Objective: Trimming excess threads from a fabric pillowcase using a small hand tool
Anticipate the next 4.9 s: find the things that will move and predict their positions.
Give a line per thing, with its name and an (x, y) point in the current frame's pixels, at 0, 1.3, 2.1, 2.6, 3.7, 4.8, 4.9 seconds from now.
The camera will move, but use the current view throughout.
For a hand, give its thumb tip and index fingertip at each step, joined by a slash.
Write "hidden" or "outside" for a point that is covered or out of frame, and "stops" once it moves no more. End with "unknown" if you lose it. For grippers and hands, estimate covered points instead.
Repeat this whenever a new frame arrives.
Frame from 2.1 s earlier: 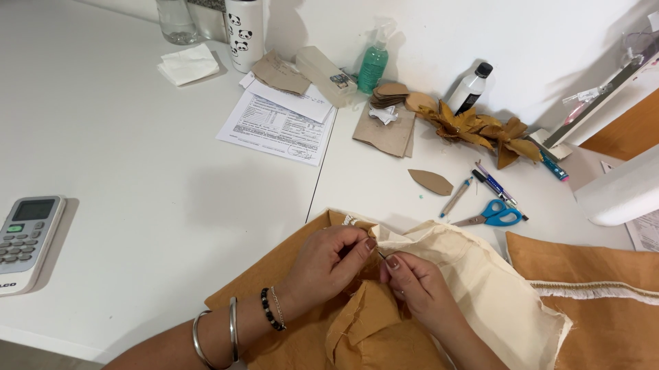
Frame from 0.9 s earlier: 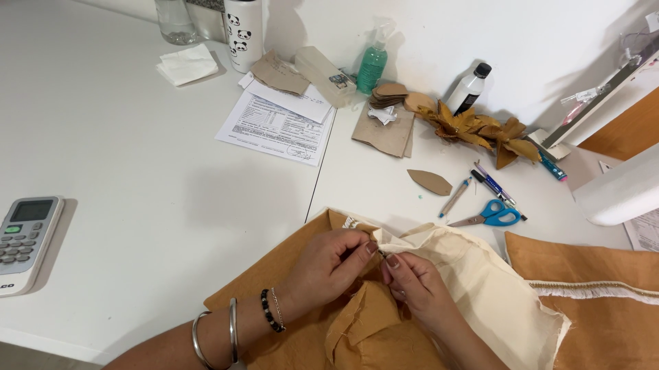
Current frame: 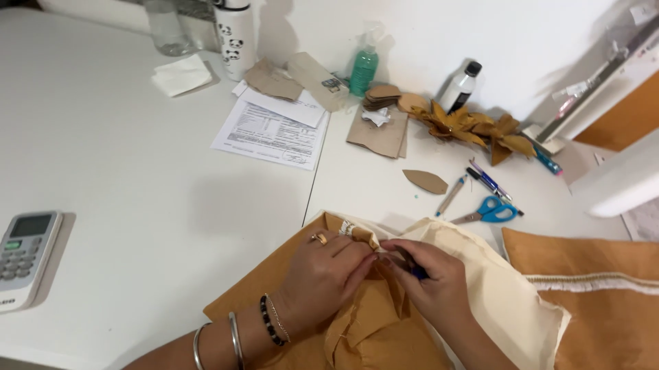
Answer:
mustard and cream pillowcase: (383, 305) (382, 301) (367, 305) (365, 306) (371, 305) (377, 301) (376, 301)
small dark blue thread snips: (412, 264) (418, 257) (398, 270) (397, 270) (412, 270) (425, 252) (420, 256)
left hand: (373, 255)/(368, 254) (373, 255)/(377, 243) (371, 265)/(381, 251) (373, 268)/(381, 258) (371, 264)/(360, 251) (367, 256)/(357, 260) (369, 258)/(360, 255)
right hand: (388, 263)/(387, 244) (428, 263)/(410, 256) (409, 265)/(398, 282) (405, 265)/(396, 285) (393, 267)/(392, 257) (403, 242)/(403, 236) (400, 247)/(400, 240)

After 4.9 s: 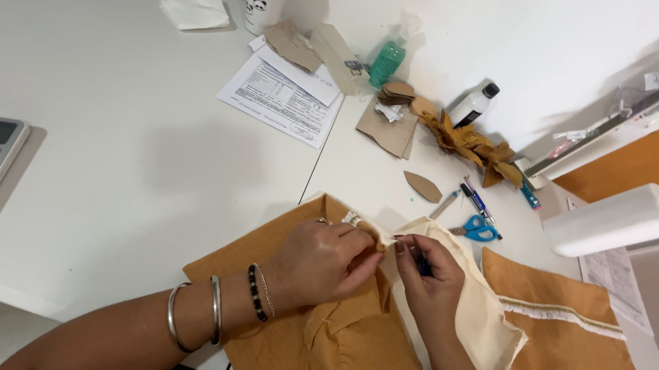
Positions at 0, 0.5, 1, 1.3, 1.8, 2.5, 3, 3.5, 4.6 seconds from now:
small dark blue thread snips: (420, 261) (417, 265) (402, 260) (393, 256) (392, 256) (407, 266) (419, 256) (419, 258) (391, 261)
left hand: (379, 254)/(369, 249) (376, 246)/(363, 244) (374, 237)/(368, 237) (374, 236)/(368, 241) (375, 240)/(369, 245) (378, 258)/(371, 260) (385, 259)/(361, 261) (391, 255)/(371, 251) (371, 237)/(371, 243)
right hand: (401, 248)/(403, 241) (398, 251)/(401, 243) (414, 261)/(388, 265) (404, 256)/(379, 274) (401, 255)/(383, 278) (410, 267)/(399, 274) (401, 247)/(404, 237) (400, 251)/(403, 240) (404, 257)/(376, 276)

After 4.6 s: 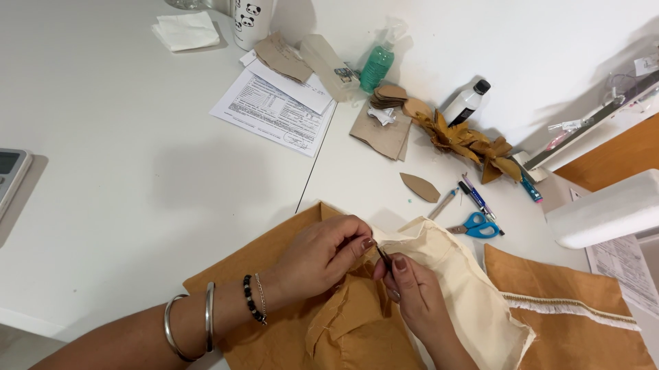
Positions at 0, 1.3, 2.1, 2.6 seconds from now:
small dark blue thread snips: (387, 263) (384, 264) (417, 275) (415, 266)
left hand: (364, 241)/(365, 246) (367, 251)/(367, 253) (378, 256)/(371, 255) (381, 262)/(354, 268)
right hand: (399, 259)/(374, 279) (388, 260)/(387, 289) (393, 268)/(401, 244) (400, 253)/(402, 245)

